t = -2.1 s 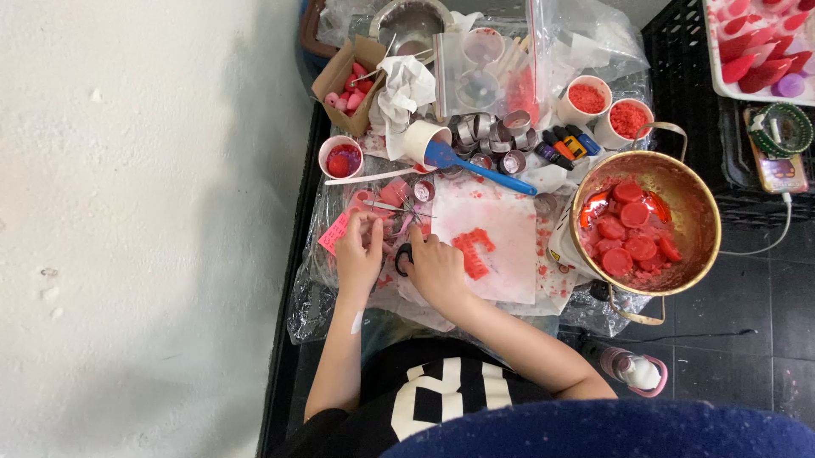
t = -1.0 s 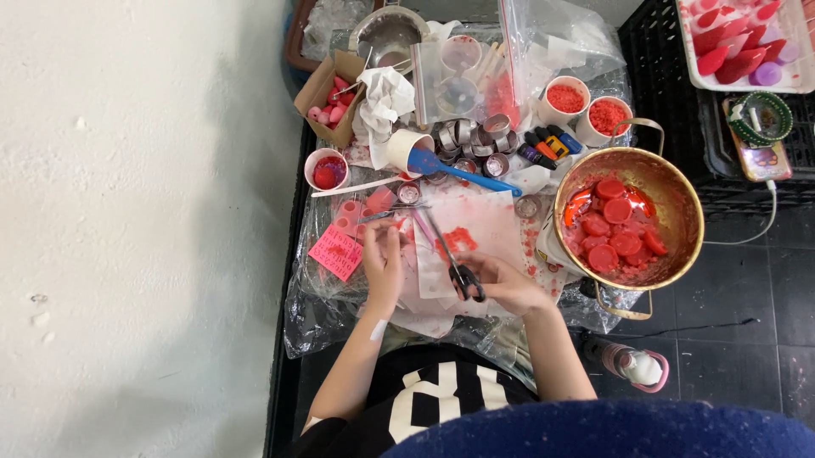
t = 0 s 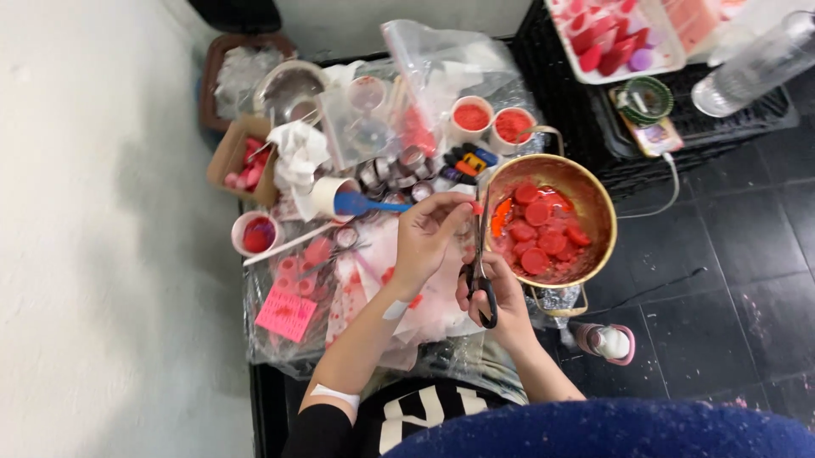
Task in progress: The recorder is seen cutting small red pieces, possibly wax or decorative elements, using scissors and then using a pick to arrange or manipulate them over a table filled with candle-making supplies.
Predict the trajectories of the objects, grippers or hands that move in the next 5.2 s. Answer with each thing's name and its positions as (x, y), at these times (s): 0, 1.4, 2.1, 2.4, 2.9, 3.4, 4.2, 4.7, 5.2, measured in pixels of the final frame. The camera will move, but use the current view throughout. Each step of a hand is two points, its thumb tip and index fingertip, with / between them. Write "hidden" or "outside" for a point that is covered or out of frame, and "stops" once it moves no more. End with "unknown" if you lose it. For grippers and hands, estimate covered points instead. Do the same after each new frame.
black-handled scissors: (480, 261) (504, 235) (510, 229) (516, 230) (543, 225) (545, 236) stops
small red wax piece: (476, 207) (517, 186) (524, 173) (531, 175) (521, 174) (524, 188) (528, 185) (527, 179) (520, 184)
left hand: (466, 210)/(469, 199) (505, 189)/(511, 181) (516, 178)/(523, 165) (520, 178)/(530, 166) (516, 181)/(518, 170) (516, 193)/(516, 184) (524, 189)/(522, 177) (519, 186)/(523, 174) (514, 190)/(516, 177)
right hand: (476, 292)/(464, 261) (493, 258)/(492, 242) (495, 250)/(500, 237) (502, 250)/(504, 237) (560, 246)/(525, 239) (546, 269)/(538, 251) (535, 268)/(538, 252) stops

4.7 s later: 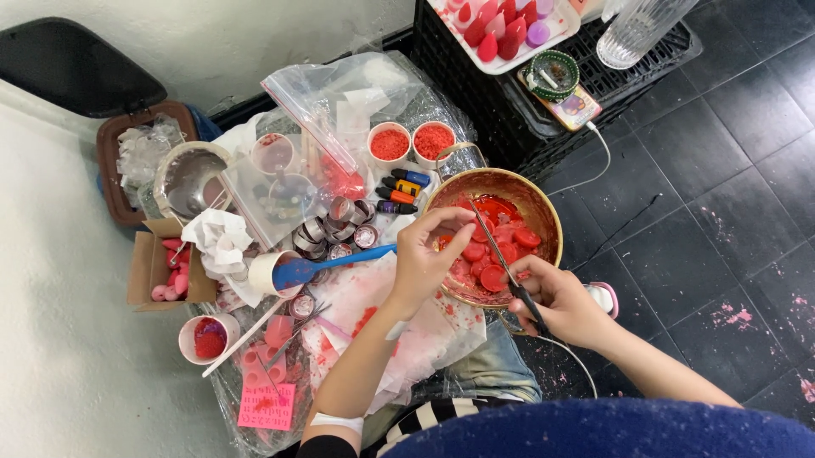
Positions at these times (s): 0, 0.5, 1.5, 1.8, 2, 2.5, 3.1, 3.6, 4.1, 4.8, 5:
left hand: (469, 230)/(469, 216) (466, 231)/(463, 216) (470, 232)/(470, 216) (473, 232)/(474, 215) (471, 229)/(467, 210) (470, 230)/(471, 219) (473, 232)/(473, 221) (465, 228)/(462, 219) (462, 228)/(464, 210) (463, 227)/(458, 201) (463, 227)/(451, 195)

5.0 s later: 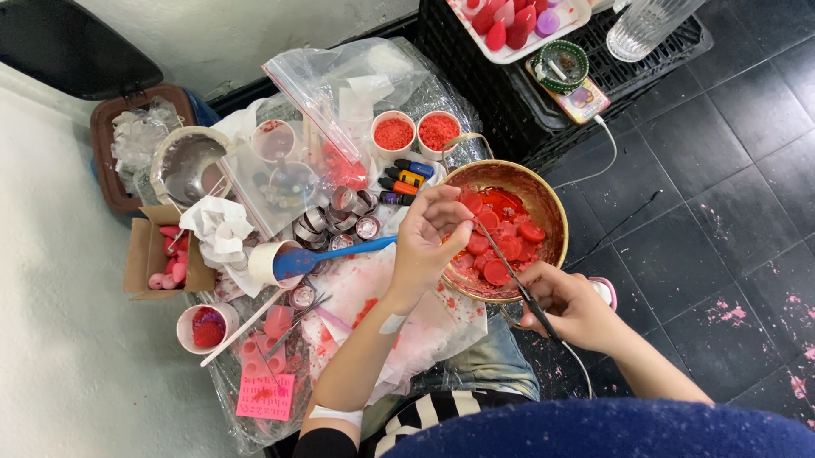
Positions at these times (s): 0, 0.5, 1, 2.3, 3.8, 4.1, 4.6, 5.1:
black-handled scissors: (517, 281) (518, 283) (520, 284) (541, 280) (497, 324) (453, 361) (394, 325) (395, 324)
thin ridged red wax sheet: (365, 312) (365, 312) (365, 312) (365, 312) (365, 312) (365, 312) (365, 312) (373, 327)
left hand: (468, 227)/(456, 193) (467, 228)/(454, 193) (471, 228)/(451, 193) (480, 237)/(488, 233) (263, 418)/(241, 402) (261, 428)/(249, 419) (305, 402)/(292, 399) (359, 343)/(347, 336)
right hand: (521, 318)/(519, 291) (524, 319)/(520, 293) (525, 312)/(524, 289) (541, 312)/(543, 295) (495, 361)/(510, 324) (461, 398)/(468, 359) (395, 350)/(399, 322) (393, 348)/(394, 320)

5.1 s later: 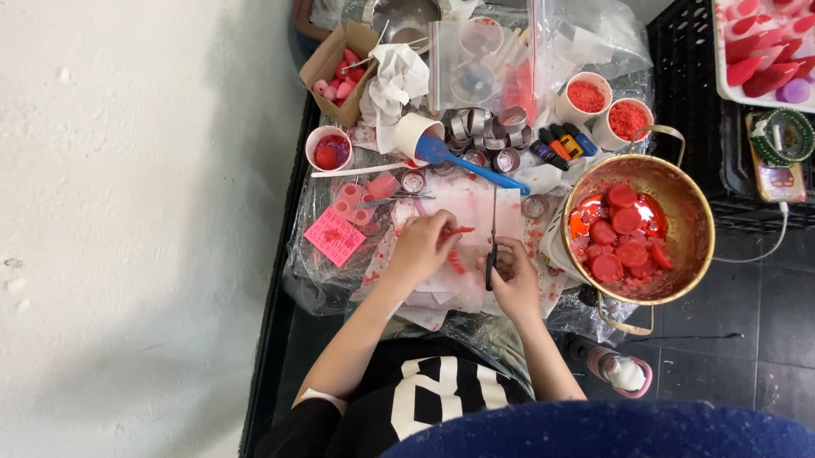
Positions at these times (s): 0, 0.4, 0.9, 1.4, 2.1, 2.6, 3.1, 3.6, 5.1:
black-handled scissors: (493, 244) (491, 228) (494, 230) (470, 231) (485, 223) (487, 223) (486, 223) (487, 220) (464, 268)
thin ridged red wax sheet: (456, 244) (454, 232) (455, 229) (441, 223) (458, 223) (458, 226) (458, 228) (460, 228) (440, 200)
left hand: (455, 238)/(451, 226) (437, 223)/(437, 213) (433, 224)/(430, 205) (425, 223)/(429, 211) (442, 231)/(441, 225) (444, 235)/(441, 224) (447, 240)/(441, 224) (449, 240)/(446, 224) (430, 210)/(432, 200)
right hand: (479, 261)/(492, 241) (467, 250)/(480, 226) (474, 247)/(491, 223) (451, 250)/(471, 225) (456, 242)/(477, 219) (459, 244)/(478, 220) (460, 243)/(475, 220) (461, 244)/(478, 220) (467, 291)/(459, 274)

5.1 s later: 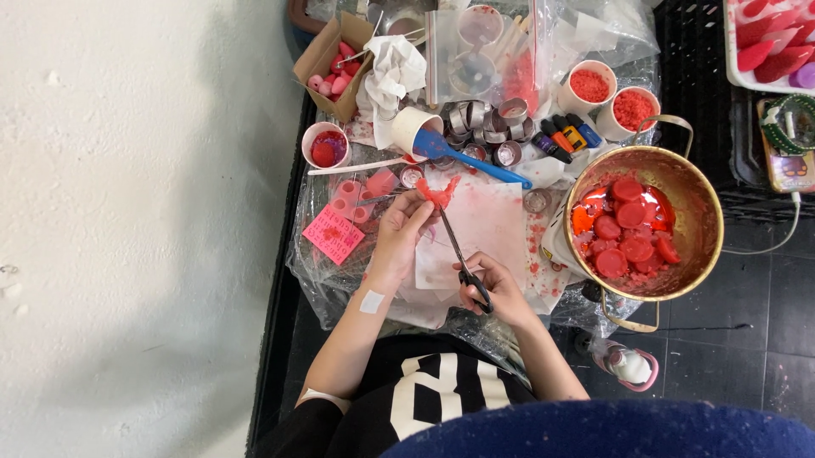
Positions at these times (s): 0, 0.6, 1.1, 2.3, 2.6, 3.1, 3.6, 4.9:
black-handled scissors: (462, 263) (465, 266) (469, 268) (474, 263) (468, 264) (473, 256) (476, 253) (478, 245)
thin ridged red wax sheet: (438, 195) (443, 197) (449, 208) (449, 208) (463, 192) (468, 190) (456, 196) (464, 190)
left hand: (428, 204)/(430, 194) (429, 208)/(430, 197) (428, 210)/(435, 200) (436, 215)/(441, 205) (433, 212)/(438, 202) (439, 207)/(443, 196) (407, 195)/(408, 183) (450, 203)/(450, 190)
right hand: (465, 286)/(457, 269) (470, 294)/(460, 273) (479, 295)/(467, 277) (475, 290)/(471, 270) (464, 295)/(466, 269) (465, 282)/(473, 258) (468, 271)/(473, 250) (470, 266)/(473, 249)

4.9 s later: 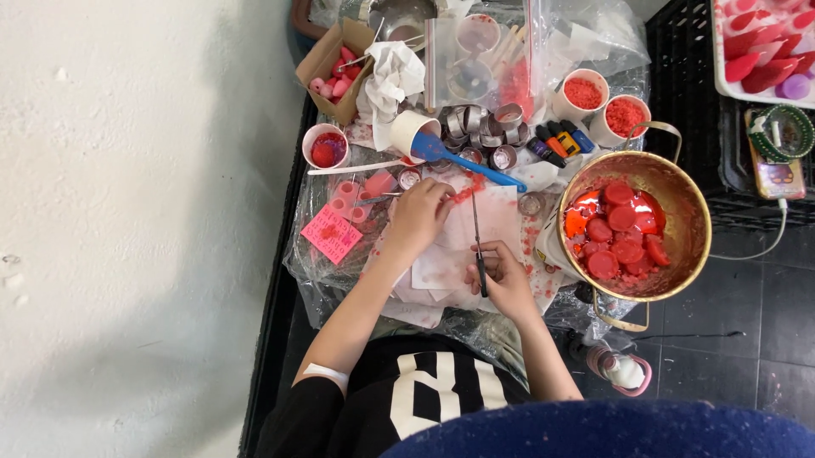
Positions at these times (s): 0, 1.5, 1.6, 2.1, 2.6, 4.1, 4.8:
black-handled scissors: (478, 247) (484, 214) (485, 211) (488, 207) (489, 205) (485, 208) (478, 226)
thin ridged red wax sheet: (465, 192) (443, 212) (445, 213) (448, 208) (447, 208) (448, 208) (454, 213)
left hand: (451, 205)/(450, 192) (428, 239)/(420, 207) (433, 238)/(436, 219) (432, 236)/(438, 223) (431, 229)/(436, 225) stops
right hand: (470, 267)/(473, 251) (454, 233)/(467, 213) (453, 234)/(468, 213) (459, 227)/(472, 207) (459, 226)/(473, 206) (458, 231)/(468, 208) (456, 242)/(476, 218)

